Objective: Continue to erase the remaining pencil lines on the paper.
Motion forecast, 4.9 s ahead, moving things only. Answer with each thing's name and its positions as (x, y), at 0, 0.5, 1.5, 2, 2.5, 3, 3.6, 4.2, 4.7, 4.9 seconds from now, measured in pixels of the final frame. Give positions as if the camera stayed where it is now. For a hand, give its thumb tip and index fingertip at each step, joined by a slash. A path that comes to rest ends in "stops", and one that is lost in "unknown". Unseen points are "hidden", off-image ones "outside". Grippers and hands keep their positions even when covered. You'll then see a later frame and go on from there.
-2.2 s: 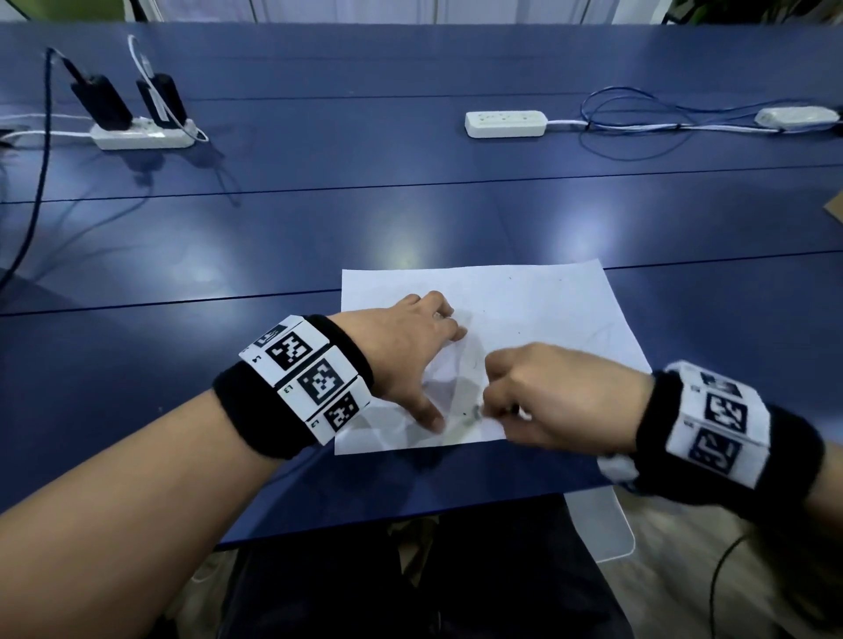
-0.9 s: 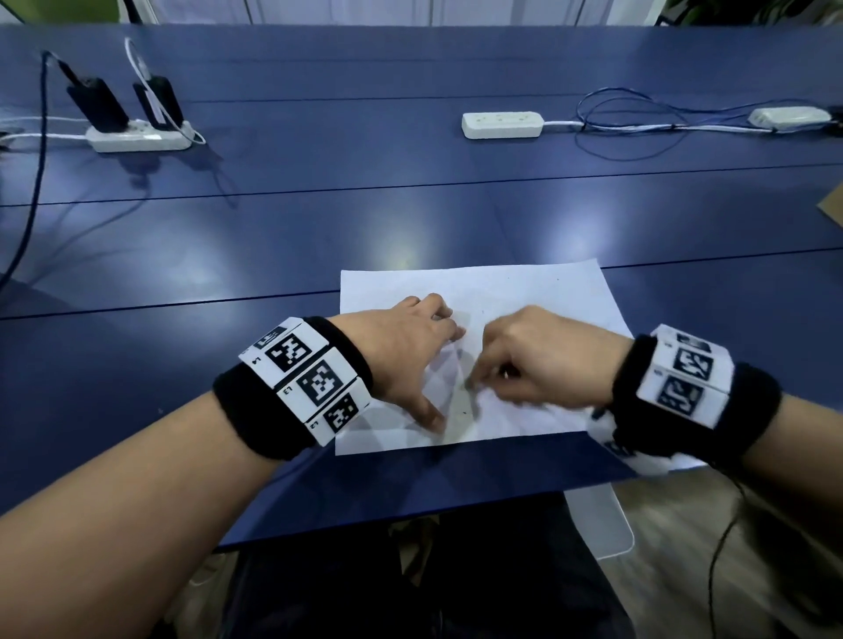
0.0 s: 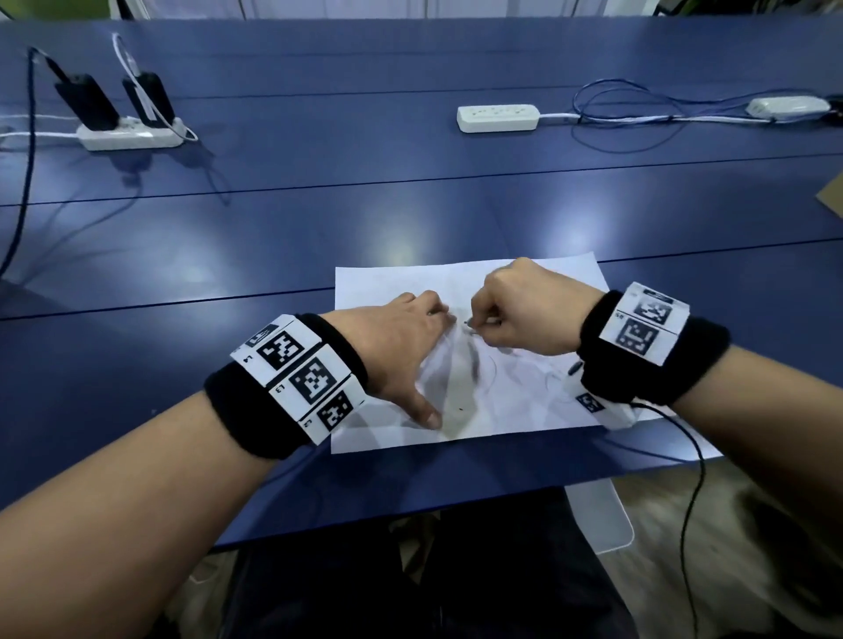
small white eraser: (469, 325) (459, 362) (498, 340) (498, 353) (494, 411) (503, 368) (485, 422) (491, 368) hidden hidden
left hand: (444, 426)/(454, 317) (445, 426)/(457, 321) (438, 426)/(478, 327) (463, 416)/(479, 336) (465, 417)/(469, 340) (465, 418)/(473, 337) (465, 424)/(468, 343) (466, 425)/(478, 333) (467, 421)/(480, 280) (464, 423)/(477, 277)
right hand: (489, 328)/(488, 339) (486, 371)/(479, 380) (517, 345)/(506, 352) (518, 362)/(509, 369) (515, 418)/(492, 423) (522, 370)/(497, 370) (507, 428)/(494, 436) (510, 367)/(488, 372) (495, 367)/(479, 373) (500, 360)/(481, 366)

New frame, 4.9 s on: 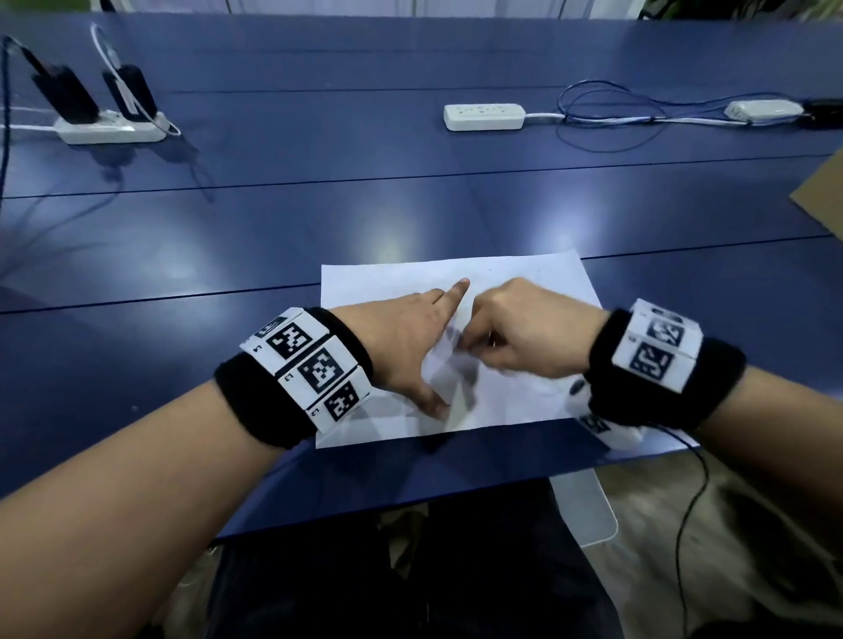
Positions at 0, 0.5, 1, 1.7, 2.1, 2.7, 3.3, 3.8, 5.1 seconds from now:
white sheet of paper: (462, 345) (463, 345) (461, 344) (462, 346) (462, 345) (429, 342) (399, 339) (398, 333) (393, 332)
small white eraser: hidden hidden hidden (474, 329) (479, 325) (502, 327) (490, 332) (468, 362) (448, 388)
left hand: (449, 416)/(462, 273) (449, 419)/(463, 269) (450, 418)/(464, 269) (452, 415)/(464, 274) (453, 418)/(467, 278) (398, 412)/(427, 278) (432, 334)/(457, 303) (447, 402)/(458, 299) (450, 403)/(460, 297)
right hand: (484, 354)/(466, 360) (471, 371)/(454, 378) (477, 339)/(456, 347) (486, 331)/(466, 337) (495, 321)/(472, 325) (501, 328)/(496, 320) (494, 334)/(490, 330) (488, 365)/(466, 366) (467, 388)/(455, 396)

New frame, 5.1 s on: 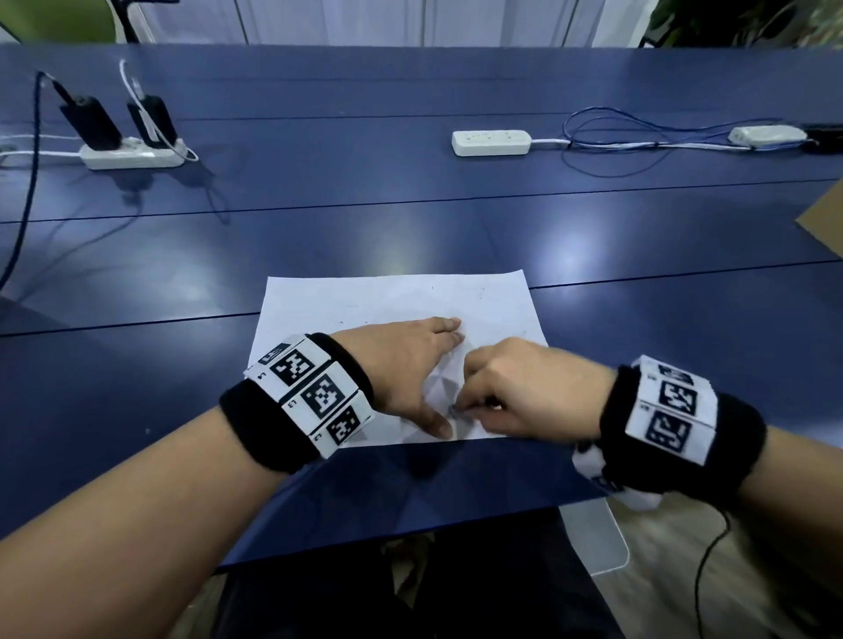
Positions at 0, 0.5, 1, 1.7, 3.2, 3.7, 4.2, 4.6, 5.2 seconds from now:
small white eraser: (457, 414) (457, 402) (461, 391) (470, 365) (482, 403) (477, 366) (478, 376) (491, 399) (470, 374)
left hand: (459, 429)/(469, 321) (458, 433)/(467, 322) (456, 436)/(467, 325) (456, 435)/(468, 324) (467, 429)/(483, 345) (468, 433)/(475, 355) (466, 434)/(475, 348) (467, 434)/(478, 339) (469, 433)/(466, 341)
right hand: (476, 414)/(464, 422) (469, 403)/(466, 410) (480, 395)/(461, 398) (490, 366)/(466, 368) (501, 402)/(477, 406) (495, 370)/(475, 373) (500, 382)/(481, 386) (502, 394)/(484, 399) (480, 373)/(481, 375)

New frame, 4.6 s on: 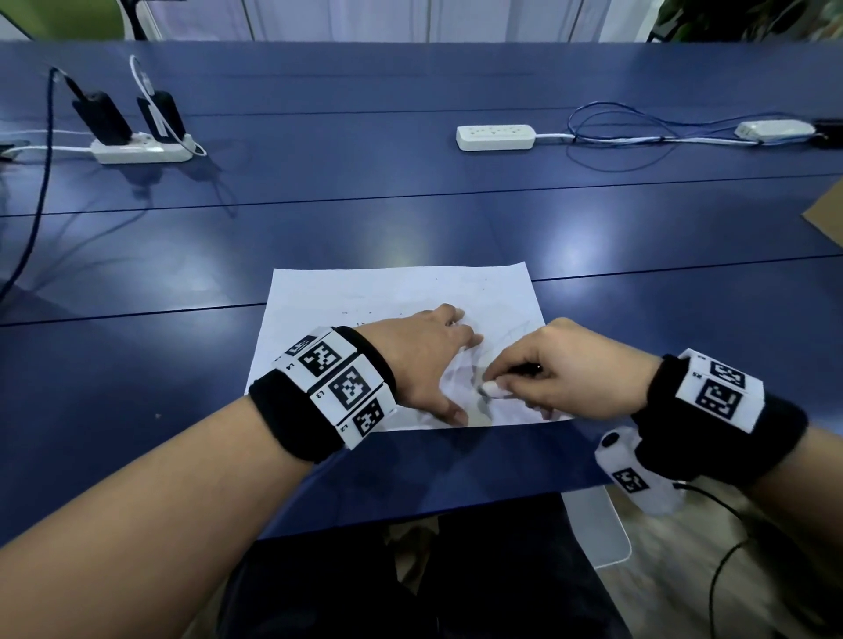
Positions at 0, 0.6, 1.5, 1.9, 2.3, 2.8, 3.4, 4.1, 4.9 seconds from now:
small white eraser: (493, 387) (472, 364) (488, 400) (490, 405) (477, 395) (490, 347) (489, 371) (498, 353) (508, 365)
right hand: (503, 383)/(486, 388) (481, 362)/(482, 364) (496, 394)/(504, 398) (496, 400)/(503, 403) (486, 391)/(489, 396) (498, 346)/(500, 348) (496, 366)/(503, 368) (505, 350)/(508, 352) (515, 365)/(521, 367)

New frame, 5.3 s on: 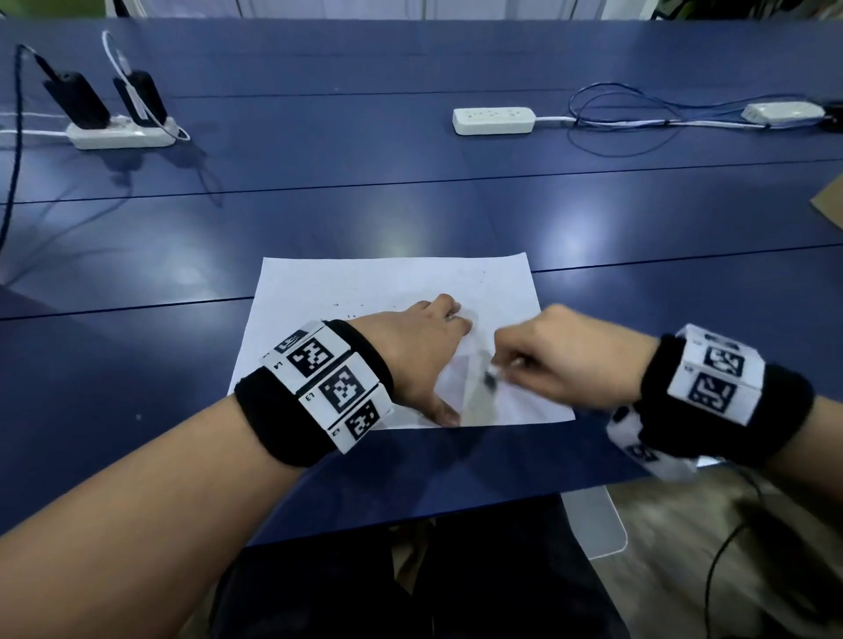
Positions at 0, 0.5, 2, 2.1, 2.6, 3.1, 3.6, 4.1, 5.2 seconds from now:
white sheet of paper: (396, 339) (396, 341) (395, 342) (384, 349) (355, 358) stops
small white eraser: (493, 373) (475, 361) (509, 314) (515, 308) (471, 334) (475, 333) (469, 369) (460, 378) (468, 378)
left hand: (458, 422)/(467, 321) (459, 422)/(466, 326) (455, 426)/(466, 320) (444, 430)/(461, 321) (464, 410)/(454, 317) (457, 413)/(450, 322) (459, 413)/(449, 322) (459, 413)/(448, 325) (455, 413)/(452, 331)
right hand: (504, 366)/(510, 368) (490, 359)/(489, 361) (512, 310)/(521, 313) (519, 306)/(528, 309) (478, 333)/(483, 332) (484, 331)/(486, 332) (482, 364)/(483, 365) (473, 374)/(469, 379) (482, 372)/(485, 377)

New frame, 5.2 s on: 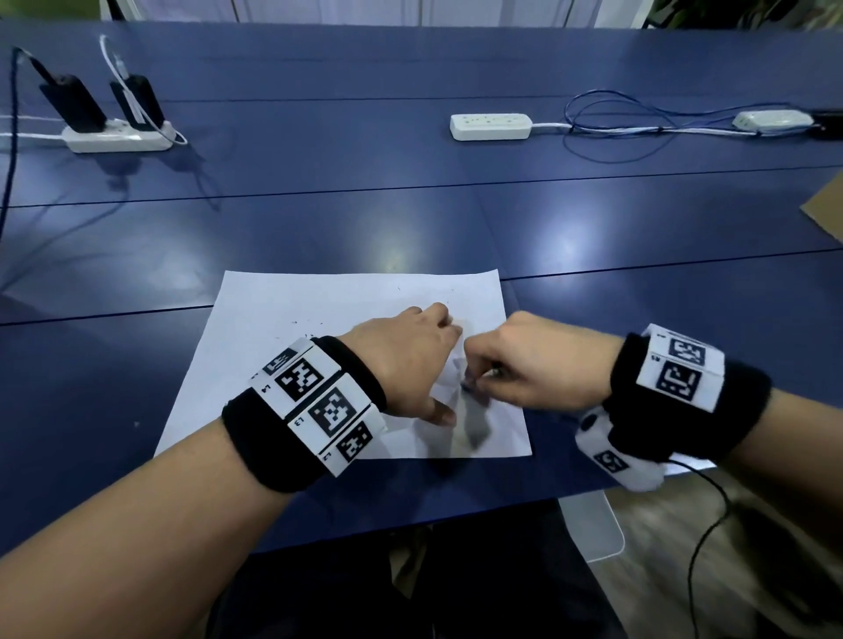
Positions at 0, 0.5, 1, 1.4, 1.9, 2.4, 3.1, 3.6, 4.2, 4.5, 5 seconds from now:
small white eraser: (469, 382) (474, 366) (492, 329) (497, 332) (490, 346) (486, 374) (499, 322) (473, 350) (470, 340) (450, 396) (462, 360)
left hand: (456, 418)/(452, 335) (459, 418)/(459, 332) (459, 417)/(458, 328) (456, 419)/(464, 331) (457, 421)/(461, 333) (455, 420)/(462, 333) (456, 418)/(465, 330) (459, 423)/(464, 333) (463, 420)/(463, 292) stops
right hand: (482, 377)/(485, 381) (486, 359)/(488, 362) (499, 324)/(504, 326) (504, 329)/(511, 331) (502, 342)/(503, 343) (496, 364)/(501, 366) (504, 322)/(509, 322) (488, 348)/(487, 350) (480, 339)/(483, 344) (466, 392)/(471, 396) (473, 353)/(476, 359)

